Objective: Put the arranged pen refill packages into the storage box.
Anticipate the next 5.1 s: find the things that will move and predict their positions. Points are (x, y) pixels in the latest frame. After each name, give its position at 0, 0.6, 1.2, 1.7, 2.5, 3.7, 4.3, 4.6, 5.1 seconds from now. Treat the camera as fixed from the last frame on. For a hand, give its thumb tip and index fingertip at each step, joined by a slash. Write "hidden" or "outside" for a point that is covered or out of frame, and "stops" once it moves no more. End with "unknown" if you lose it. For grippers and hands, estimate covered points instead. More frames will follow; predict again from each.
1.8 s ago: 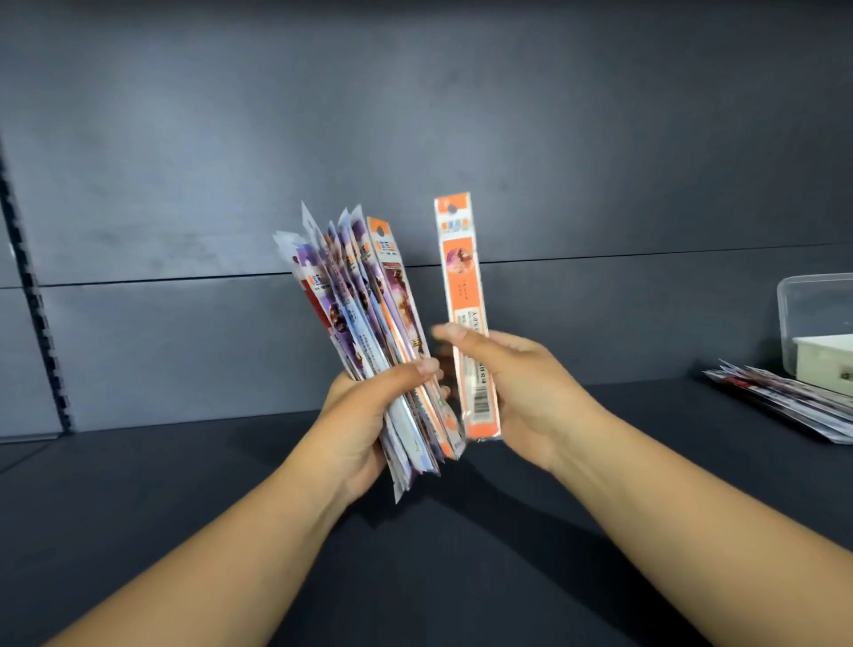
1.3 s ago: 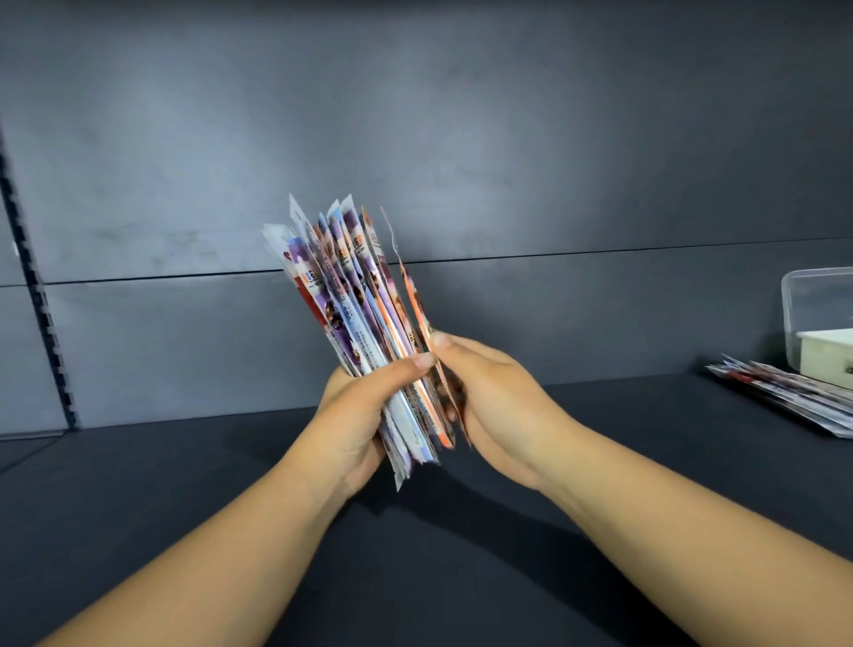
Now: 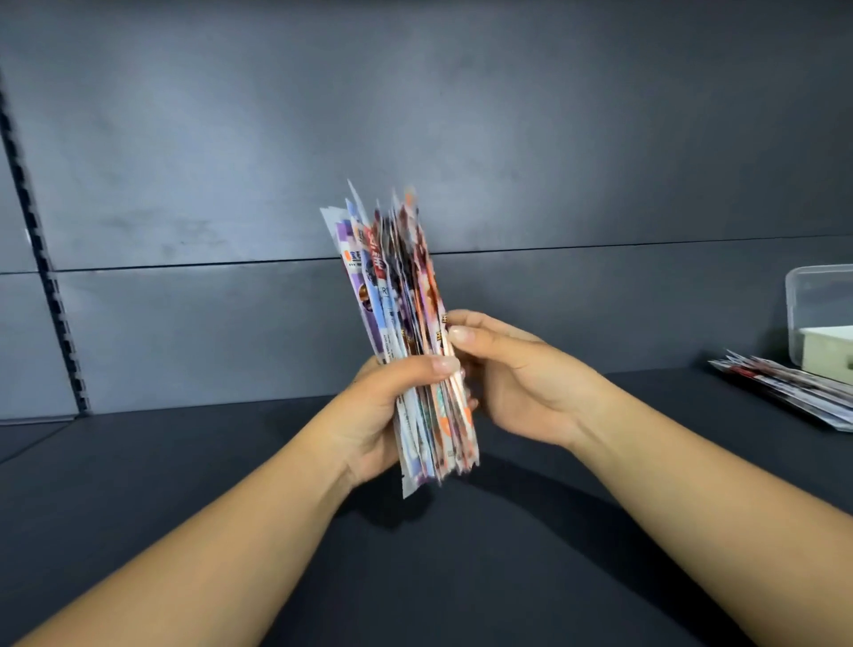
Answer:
bundle of assorted pen refill packages: (407, 340) (462, 377) (429, 377) (389, 353) (342, 328) (369, 345) (408, 330) (466, 377) (459, 364)
orange pen refill package: (444, 334) (498, 391) (455, 375) hidden hidden hidden hidden hidden hidden
red and white pen refill package: hidden hidden (556, 428) (477, 305) (406, 324) (409, 371) (456, 371) (498, 386) (543, 378)
purple pen refill package: hidden hidden (625, 457) (526, 365) (455, 385) (485, 358) (464, 349) (504, 382) (500, 374)
left hand: (464, 385)/(471, 352) (512, 435)/(506, 396) (459, 438)/(469, 399) (448, 370)/(442, 361) (402, 326)/(406, 306) (416, 359)/(426, 346) (472, 375)/(462, 333) (516, 432)/(506, 392) (508, 421)/(507, 372)
right hand: (440, 331)/(419, 325) (412, 367)/(423, 345) (550, 429)/(567, 430) (475, 320)/(460, 306) (428, 349)/(396, 309) (461, 310)/(463, 311) (433, 328)/(429, 303) (423, 356)/(415, 331) (417, 384)/(413, 347)

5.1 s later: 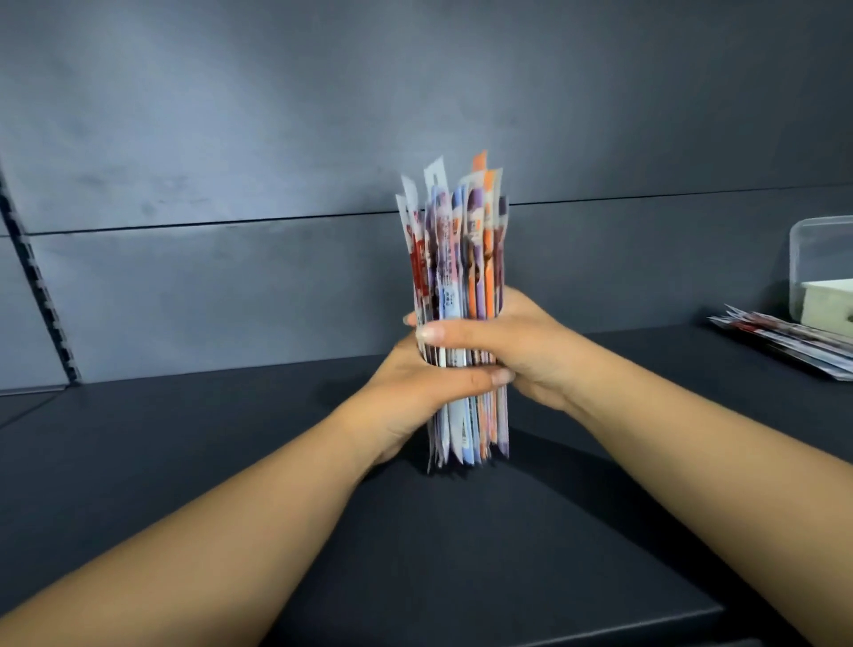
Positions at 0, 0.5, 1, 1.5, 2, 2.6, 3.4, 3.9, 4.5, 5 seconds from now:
bundle of assorted pen refill packages: (460, 317) (470, 314) (712, 321) outside (785, 321) (806, 341) (819, 335) (833, 336) (840, 335) outside
red and white pen refill package: (548, 329) (613, 314) (708, 293) outside hidden hidden hidden hidden hidden hidden
purple pen refill package: (503, 327) (512, 338) (736, 335) outside (785, 291) (788, 330) (797, 315) (807, 314) (812, 319) outside
stack of white and red pen refill packages: (793, 340) (793, 340) (793, 340) (793, 340) (793, 340) (790, 348) (799, 356) (804, 346) (810, 340) outside
left hand: (511, 375)/(509, 325) (503, 378)/(524, 360) (822, 362)/(793, 374) outside (826, 312)/(817, 328) (837, 302)/(847, 338) outside outside outside outside
right hand: (416, 338)/(411, 301) (510, 270)/(408, 278) (649, 286)/(636, 285) outside outside (808, 321)/(833, 326) (807, 296)/(802, 316) (805, 305)/(816, 329) (820, 299)/(803, 330) outside

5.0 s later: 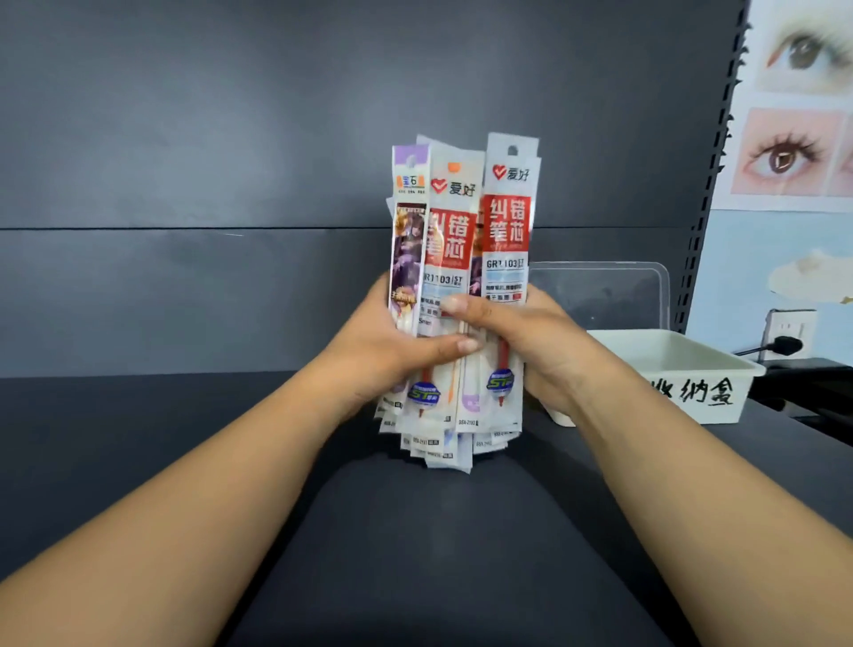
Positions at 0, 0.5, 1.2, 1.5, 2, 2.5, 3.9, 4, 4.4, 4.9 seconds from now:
bundle of assorted pen refill packages: (450, 304) (455, 341) (463, 338) (449, 328) (465, 342) (470, 337) (650, 300) (633, 316) (634, 330) (636, 346)
purple pen refill package: (405, 280) (412, 322) (477, 350) (449, 332) (455, 356) (457, 354) hidden hidden hidden hidden
stack of white and red pen refill packages: (504, 293) (504, 351) hidden hidden hidden hidden hidden hidden hidden hidden
left hand: (483, 347)/(458, 277) (491, 408)/(448, 285) (482, 356)/(473, 317) (456, 309)/(442, 297) (483, 380)/(484, 327) (511, 407)/(489, 322) (632, 344)/(597, 364) (620, 365)/(579, 373) (587, 366)/(565, 362) (591, 359)/(578, 357)
right hand: (446, 310)/(433, 275) (432, 356)/(449, 271) (461, 291)/(442, 294) (496, 250)/(434, 278) (474, 277)/(468, 270) (422, 345)/(442, 287) (624, 327)/(612, 298) (617, 345)/(598, 325) unknown

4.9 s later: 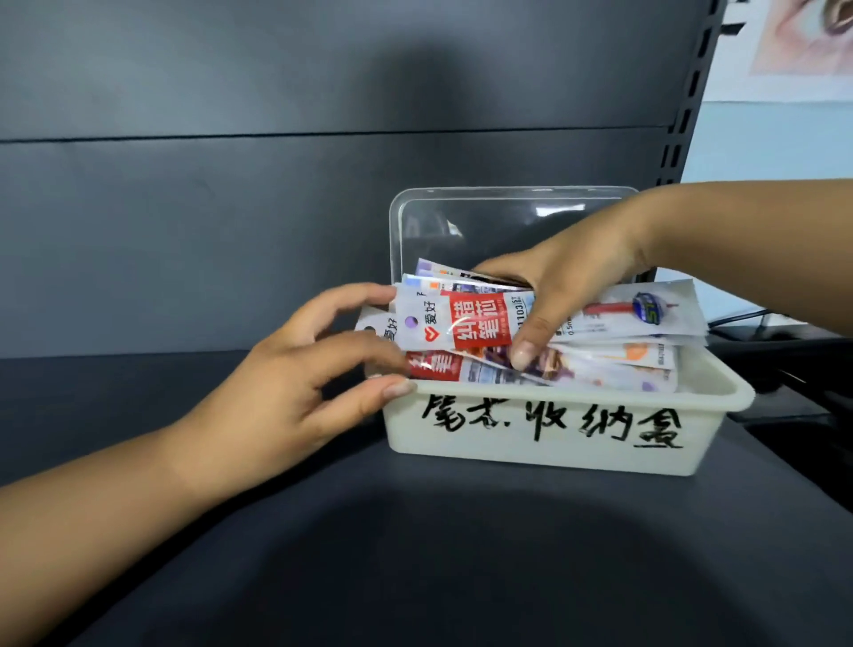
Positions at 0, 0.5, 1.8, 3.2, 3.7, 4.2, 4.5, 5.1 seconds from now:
bundle of assorted pen refill packages: (540, 331) (528, 340) (529, 350) (519, 343) (529, 347) (519, 336) stops
clear plastic lid: (513, 247) (513, 247) (513, 247) (513, 247) (513, 247) (511, 250) (525, 247) (545, 350)
left hand: (409, 374)/(418, 359) (404, 364)/(420, 351) (449, 357)/(464, 309) unknown
right hand: (510, 370)/(455, 317) (537, 318)/(475, 293) (577, 339)/(547, 314) (499, 323)/(477, 330) (514, 301)/(495, 316) (614, 181)/(609, 233) (691, 184)/(657, 185) (688, 315)/(652, 331)

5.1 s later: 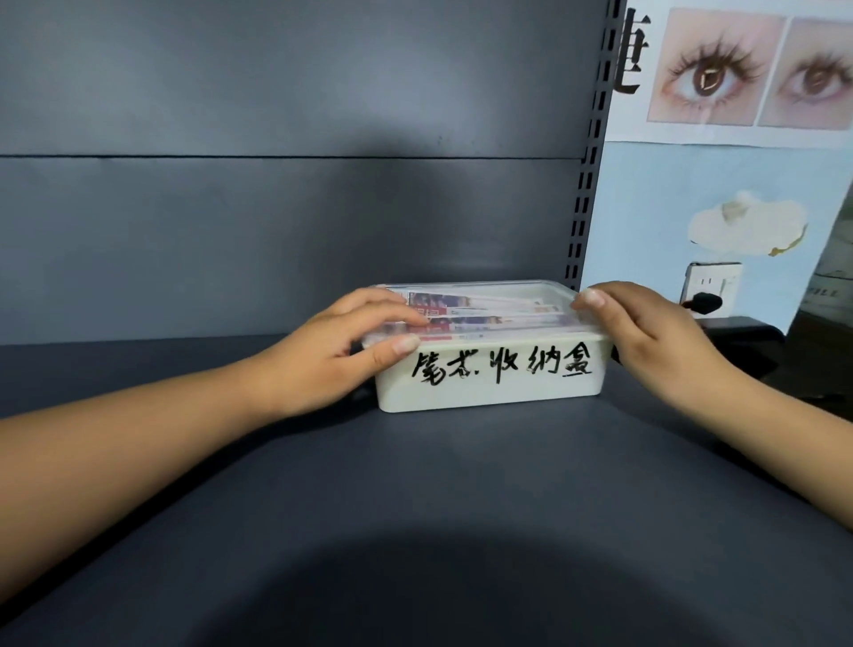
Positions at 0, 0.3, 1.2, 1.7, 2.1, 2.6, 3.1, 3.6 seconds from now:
clear plastic lid: (482, 308) (488, 309) (483, 306) (486, 312) (486, 316) (482, 314) (466, 313) (458, 313)
white storage box with handwritten label: (490, 358) (490, 358) (490, 358) (490, 358) (490, 358) (493, 354) (464, 357) (441, 355)
left hand: (413, 338)/(434, 320) (410, 342)/(434, 313) (417, 342)/(427, 320) (452, 283)/(432, 272) (464, 304)/(426, 286) (432, 297)/(420, 299) (391, 273)/(401, 306) (379, 295)/(389, 302)
right hand: (583, 286)/(566, 305) (583, 346)/(566, 289) (586, 345)/(588, 332) (501, 290)/(511, 272) (491, 291)/(499, 291) (515, 278)/(510, 297) (502, 267)/(519, 305) (484, 294)/(494, 302)

